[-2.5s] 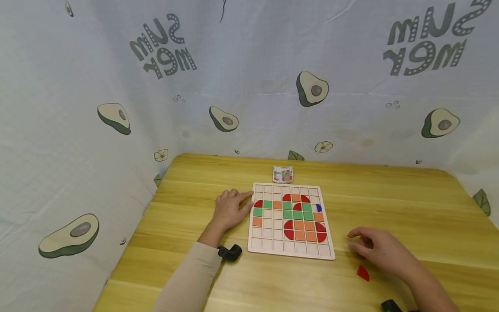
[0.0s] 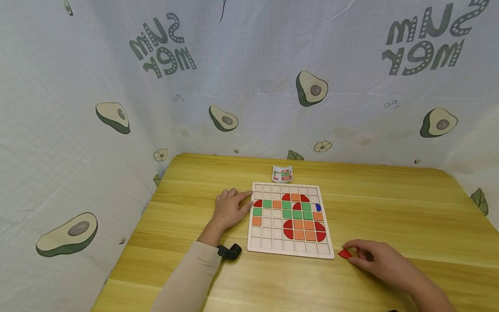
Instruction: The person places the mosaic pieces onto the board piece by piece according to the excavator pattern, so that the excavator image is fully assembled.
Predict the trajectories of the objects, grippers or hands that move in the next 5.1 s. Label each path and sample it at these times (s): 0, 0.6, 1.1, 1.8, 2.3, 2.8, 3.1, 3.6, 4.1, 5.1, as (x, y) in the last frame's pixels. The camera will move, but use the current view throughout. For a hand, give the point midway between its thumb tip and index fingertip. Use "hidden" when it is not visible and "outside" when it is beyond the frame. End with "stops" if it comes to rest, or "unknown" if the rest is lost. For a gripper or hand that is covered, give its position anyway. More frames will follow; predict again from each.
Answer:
red quarter-circle mosaic piece: (345, 254) (331, 245) (283, 238) (257, 230) stops
red quarter-circle mosaic piece: (360, 250) (360, 250) (360, 250) (360, 250) (359, 248) (359, 246) (352, 250) (341, 240) (340, 240) (268, 232)
right hand: (356, 258) (342, 251) (295, 244) (268, 234) (315, 235) (371, 250) (367, 260) (353, 245) (346, 245) (275, 237)

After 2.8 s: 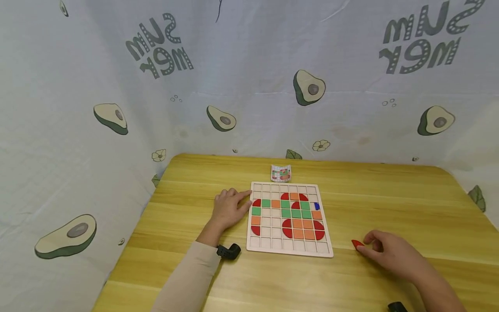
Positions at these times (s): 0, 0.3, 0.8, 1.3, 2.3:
red quarter-circle mosaic piece: (357, 244) (350, 248) (339, 238) (338, 238) (267, 231)
right hand: (369, 248) (365, 258) (352, 243) (344, 244) (273, 237)

